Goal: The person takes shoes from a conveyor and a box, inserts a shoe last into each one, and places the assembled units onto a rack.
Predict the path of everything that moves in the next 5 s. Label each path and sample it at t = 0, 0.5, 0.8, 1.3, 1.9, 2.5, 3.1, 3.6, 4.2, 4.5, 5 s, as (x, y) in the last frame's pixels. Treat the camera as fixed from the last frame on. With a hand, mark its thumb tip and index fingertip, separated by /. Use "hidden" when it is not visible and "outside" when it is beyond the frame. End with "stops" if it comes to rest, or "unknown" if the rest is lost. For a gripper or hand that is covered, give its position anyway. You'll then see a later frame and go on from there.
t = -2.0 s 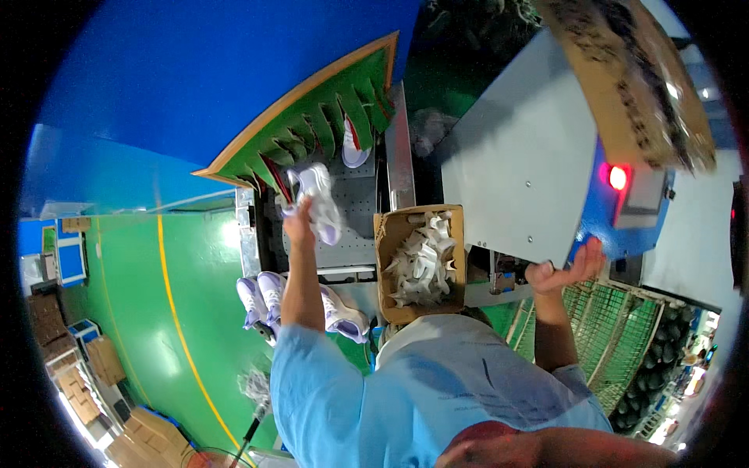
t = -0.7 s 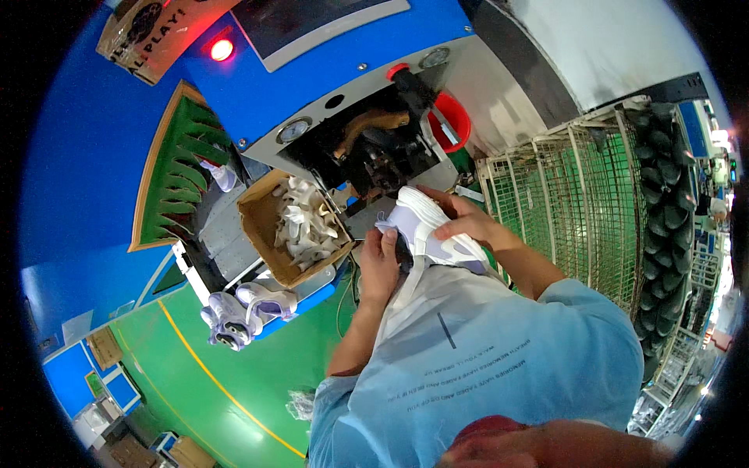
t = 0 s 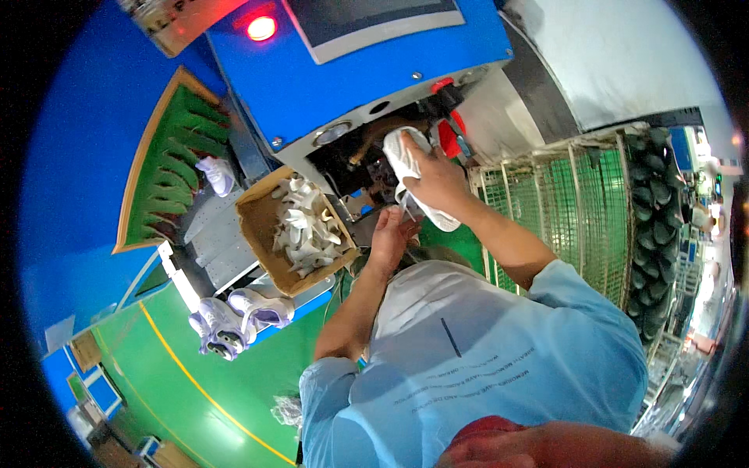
white and lavender sneaker: (419, 178) (420, 192) (435, 219) (444, 202) (406, 167) (423, 195) (398, 239) (433, 251) (268, 272) (272, 285) (304, 348)
white and lavender sneaker: (262, 310) (262, 310) (262, 310) (262, 310) (262, 310) (262, 310) (262, 310) (262, 310) (262, 310) (252, 299) (291, 366)
dark green shoe last: (413, 234) (410, 215) (408, 203) hidden hidden (407, 154) (445, 191) (591, 199) hidden hidden hidden
left hand: (395, 207)/(404, 207) (342, 232)/(336, 249) (421, 243)/(414, 241) (421, 232)/(411, 226) (397, 218)/(404, 224) (388, 213)/(405, 226) (373, 229)/(381, 227) (416, 248)/(411, 244) (285, 307)/(286, 304) (292, 293)/(288, 299) (321, 367)/(317, 372)
right hand: (410, 181)/(405, 132) (415, 197)/(417, 147) (444, 209)/(426, 201) (444, 195)/(452, 155) (401, 172)/(400, 136) (426, 222)/(429, 192) (455, 222)/(464, 187) (584, 191)/(579, 187) (511, 200)/(511, 187) (448, 201)/(439, 179) (402, 208)/(387, 190)

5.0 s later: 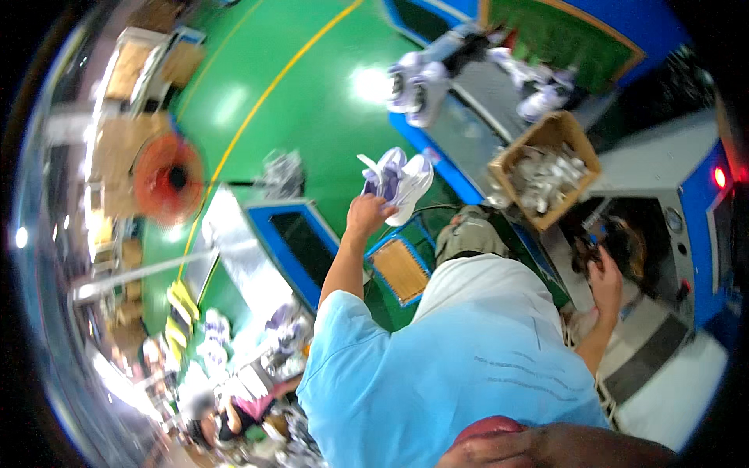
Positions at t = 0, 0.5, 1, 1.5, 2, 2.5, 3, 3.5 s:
white and lavender sneaker: (410, 188) (245, 304) hidden hidden hidden hidden hidden hidden
white and lavender sneaker: (385, 177) (243, 319) hidden hidden hidden hidden hidden hidden
white and lavender sneaker: (545, 101) (545, 101) (540, 95) (551, 94) (605, 249) (617, 305) (602, 317) (601, 314)
dark green shoe last: (575, 80) (570, 76) (565, 72) (596, 72) (691, 282) (673, 294) (658, 303) (645, 309)
left hand: (392, 210)/(380, 207) (260, 288)/(258, 291) (537, 106)/(524, 89) (543, 99)/(539, 88) (585, 231)/(596, 185) (584, 267)/(581, 259) (585, 240)/(582, 253) (570, 277)/(573, 261)
right hand: (591, 264)/(598, 246) (582, 251)/(585, 235) (664, 199)/(688, 203) (655, 205)/(680, 210) (600, 230)/(619, 219) (602, 298)/(640, 296) (610, 310)/(616, 282) (582, 315)/(608, 295)

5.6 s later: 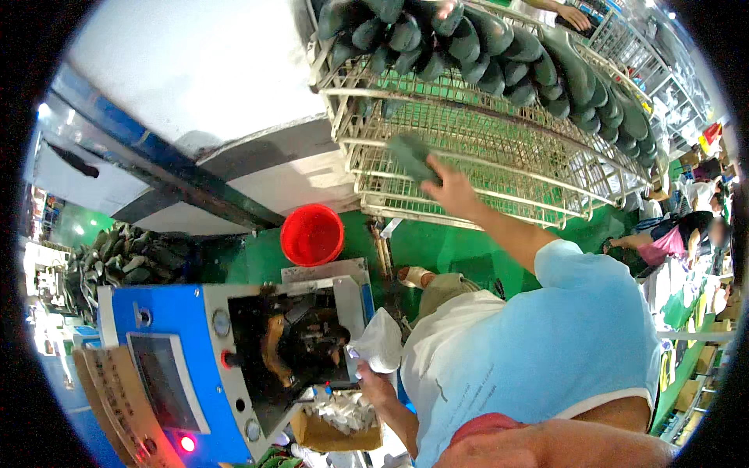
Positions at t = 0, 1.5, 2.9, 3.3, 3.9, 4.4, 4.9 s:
white and lavender sneaker: (377, 342) (385, 451) stops
white and lavender sneaker: hidden (293, 457) (359, 348) (360, 355) (318, 333) (314, 326) (407, 340)
dark green shoe last: hidden hidden (349, 348) (376, 359) hidden hidden (334, 315)
left hand: (358, 361)/(368, 351) (329, 461)/(313, 463) (387, 366)/(392, 364) (352, 358)/(356, 350) (347, 330)/(354, 323) (352, 377)/(359, 371) (370, 337)/(390, 322)
right hand: (424, 186)/(426, 162) (256, 413)/(229, 401) (350, 314)/(358, 337) (374, 335)/(337, 323) (326, 328)/(288, 317) (316, 321)/(285, 314) (399, 323)/(373, 311)

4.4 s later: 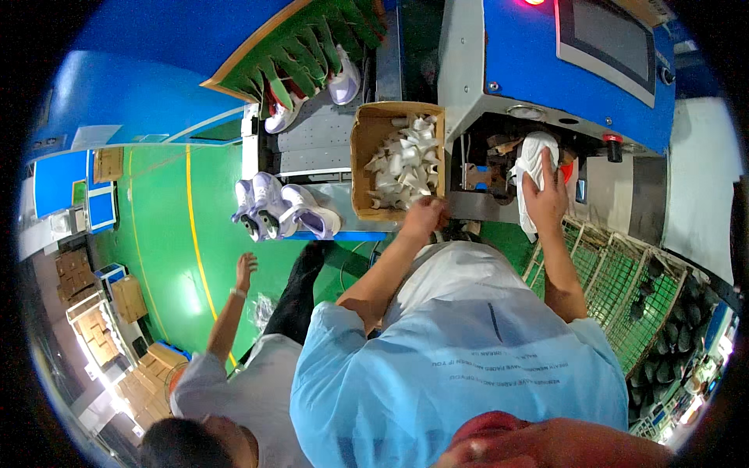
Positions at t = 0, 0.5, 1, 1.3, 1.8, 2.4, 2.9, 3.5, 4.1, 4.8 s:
white and lavender sneaker: (310, 213) (310, 213) (310, 213) (310, 213) (308, 205) (305, 195) (347, 307) (343, 460) hidden hidden
white and lavender sneaker: (535, 181) (509, 277) (470, 240) (500, 254) (396, 214) (335, 189) (368, 292) (347, 450) hidden hidden
dark green shoe last: hidden (529, 197) (564, 259) (604, 338) hidden hidden hidden hidden hidden hidden
left hand: (442, 195)/(443, 202) (506, 233)/(513, 252) (459, 221)/(463, 225) (486, 247)/(482, 245) (363, 247)/(370, 226) (348, 220)/(339, 218) (378, 320)/(368, 316) (366, 463)/outside (320, 307)/(314, 303) (301, 114)/(294, 101)
right hand: (527, 176)/(546, 150) (524, 268)/(536, 243) (557, 291)/(573, 275) (611, 331)/(609, 339) (607, 318)/(612, 325) (540, 230)/(543, 212) (518, 189)/(515, 170) (453, 229)/(438, 210) (512, 140)/(510, 123) (526, 105)/(543, 67)

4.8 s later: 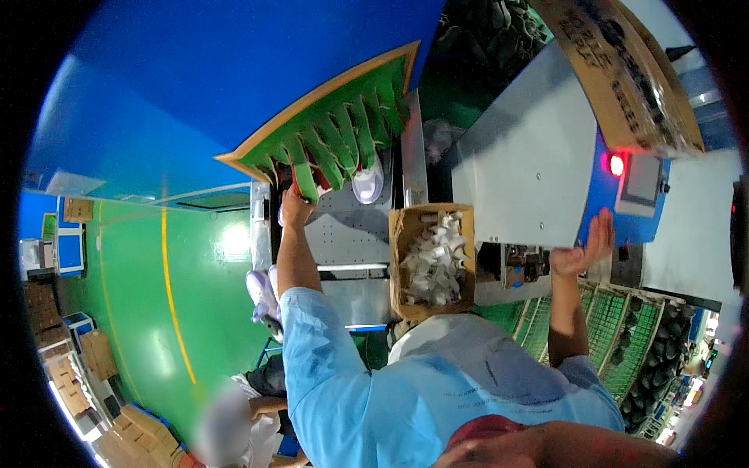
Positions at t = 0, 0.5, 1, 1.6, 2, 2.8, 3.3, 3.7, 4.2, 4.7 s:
white and lavender sneaker: (293, 201) (348, 212) (511, 312) (570, 341) (562, 331) (554, 276) (564, 288) (523, 358) (493, 328) (546, 342)
dark green shoe last: hidden (331, 197) (465, 305) (550, 311) (534, 320) hidden hidden (541, 292) (562, 318) outside
left hand: (318, 196)/(310, 181) (343, 219)/(334, 212) (486, 370)/(472, 291) (538, 358)/(527, 362) (540, 305)/(532, 297) (503, 291)/(499, 293) (494, 294)/(491, 299) (523, 324)/(520, 338) (493, 312)/(489, 310) (547, 335)/(537, 328)
right hand: (583, 247)/(598, 215) (576, 250)/(592, 224) (529, 302)/(511, 253) (576, 316)/(561, 304) (573, 331)/(569, 290) (546, 267)/(564, 239) (551, 285)/(577, 265) (521, 377)/(534, 353) (552, 358)/(567, 330) outside

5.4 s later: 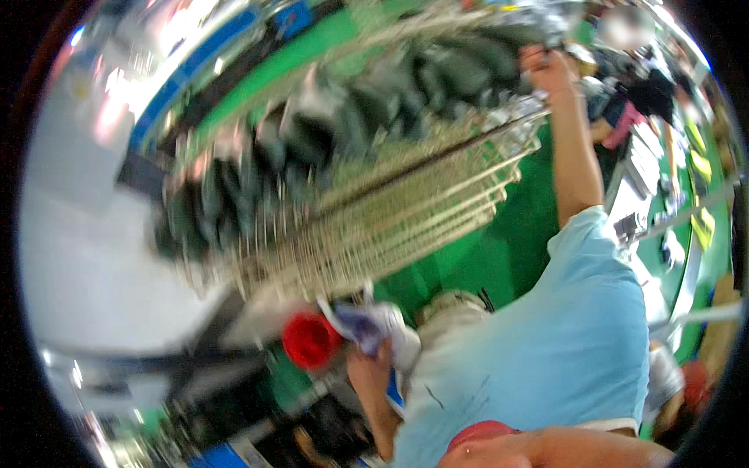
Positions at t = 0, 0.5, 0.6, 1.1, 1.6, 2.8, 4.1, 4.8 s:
white and lavender sneaker: (380, 333) (383, 348) (383, 345) (380, 363) (383, 383) (392, 362) (397, 344) (397, 363)
dark green shoe last: (503, 51) (548, 42) (552, 34) (536, 68) (536, 68) (536, 68) (570, 64) (390, 252)
left hand: (387, 337)/(373, 337) (390, 351)/(384, 352) (389, 353)/(385, 353) (364, 371)/(370, 372) (363, 399)/(373, 395) (379, 368)/(382, 372) (390, 342)/(392, 353) (388, 364)/(398, 374)
right hand: (546, 47)/(529, 45) (575, 40)/(583, 39) (584, 27)/(600, 24) (584, 119)/(588, 108) (483, 185)/(478, 183) (462, 311)/(457, 294) (594, 66)/(605, 63) (432, 238)/(430, 235)

